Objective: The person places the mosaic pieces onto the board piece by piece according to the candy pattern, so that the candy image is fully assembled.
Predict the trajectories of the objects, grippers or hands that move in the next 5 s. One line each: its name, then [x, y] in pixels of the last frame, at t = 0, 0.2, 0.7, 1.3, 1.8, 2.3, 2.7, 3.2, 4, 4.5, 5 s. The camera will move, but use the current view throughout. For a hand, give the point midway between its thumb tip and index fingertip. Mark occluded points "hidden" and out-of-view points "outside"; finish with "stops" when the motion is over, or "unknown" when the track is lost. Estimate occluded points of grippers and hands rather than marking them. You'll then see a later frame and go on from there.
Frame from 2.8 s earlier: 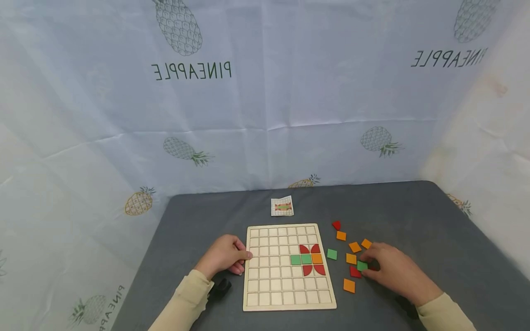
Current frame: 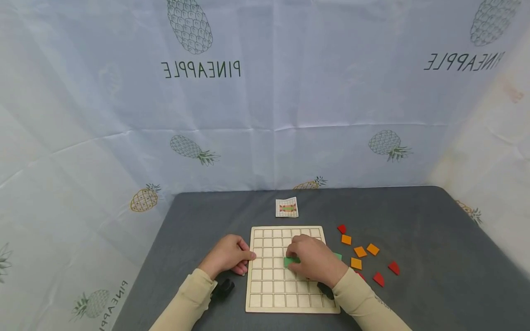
green square tile: [337, 257] [337, 257] [337, 257] [337, 258] [338, 257] [328, 249] [298, 251] [279, 260] stops
right hand: [290, 267] [289, 267] [290, 268] [335, 261] [340, 265] [330, 257] [300, 258] [280, 266] [279, 267] [280, 267] [322, 254]

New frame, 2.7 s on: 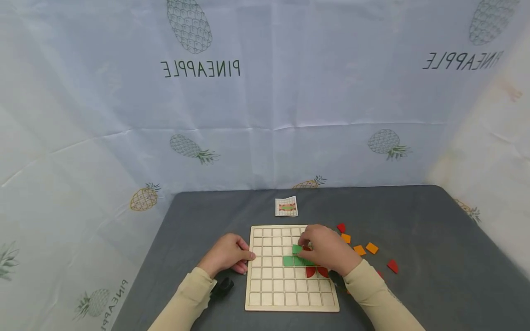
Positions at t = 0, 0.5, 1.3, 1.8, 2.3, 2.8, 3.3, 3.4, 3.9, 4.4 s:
green square tile: [297, 250] [279, 259] stops
orange square tile: [372, 247] [372, 247] [372, 247] [372, 247] [372, 247] [372, 247] [372, 247] [372, 247] [371, 246] [328, 238]
right hand: [300, 257] [280, 265] [279, 266] [279, 266] [321, 252] [370, 250] [373, 254] [375, 254] [374, 253] [329, 245]

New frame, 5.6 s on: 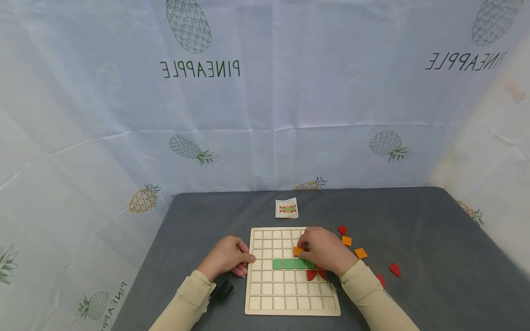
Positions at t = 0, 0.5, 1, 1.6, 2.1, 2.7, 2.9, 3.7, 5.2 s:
orange square tile: [354, 293] [354, 293] [354, 293] [354, 293] [355, 292] [342, 276] [323, 268] [303, 273] [301, 276]
right hand: [300, 258] [300, 258] [304, 251] [352, 274] [355, 302] [342, 288] [325, 278] [303, 281] [304, 281]

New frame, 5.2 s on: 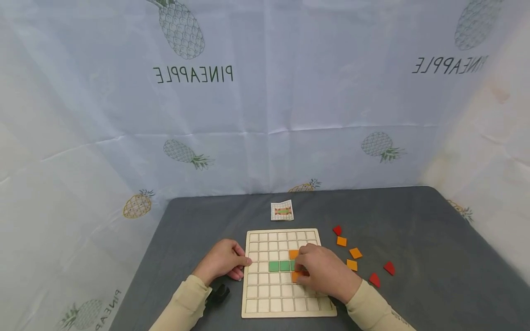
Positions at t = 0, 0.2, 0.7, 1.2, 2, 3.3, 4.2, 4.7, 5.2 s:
orange square tile: [355, 253] [355, 253] [355, 253] [356, 253] [333, 245] [284, 252] stops
right hand: [299, 281] [308, 273] [354, 256] [357, 259] [335, 252] [284, 258] [284, 259] [284, 258] [314, 256]

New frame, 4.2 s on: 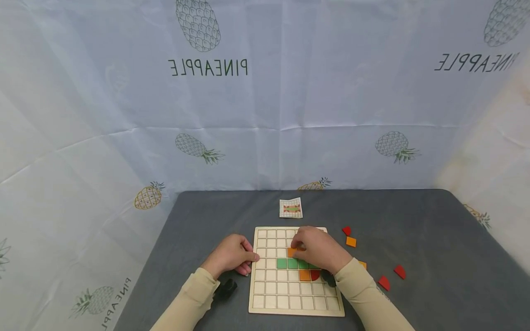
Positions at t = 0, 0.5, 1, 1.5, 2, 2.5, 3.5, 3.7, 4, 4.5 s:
orange square tile: [364, 265] [364, 265] [362, 265] [361, 265] [362, 263] [331, 258] [295, 273] stops
right hand: [293, 257] [293, 256] [323, 256] [361, 271] [361, 270] [331, 266] [295, 280] stops

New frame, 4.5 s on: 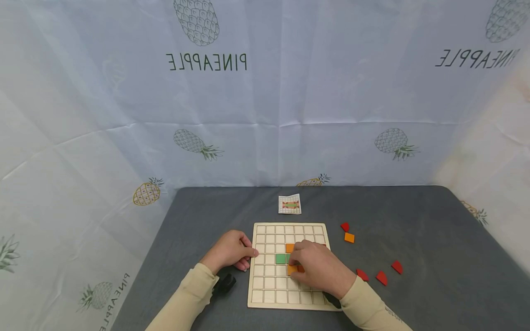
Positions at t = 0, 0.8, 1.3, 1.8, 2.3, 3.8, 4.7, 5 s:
red quarter-circle tile: [397, 267] [397, 267] [397, 267] [397, 267] [396, 264] [303, 241] [281, 248] [280, 248]
right hand: [292, 277] [300, 273] [358, 270] [398, 274] [396, 274] [305, 247] [281, 254] [280, 254]

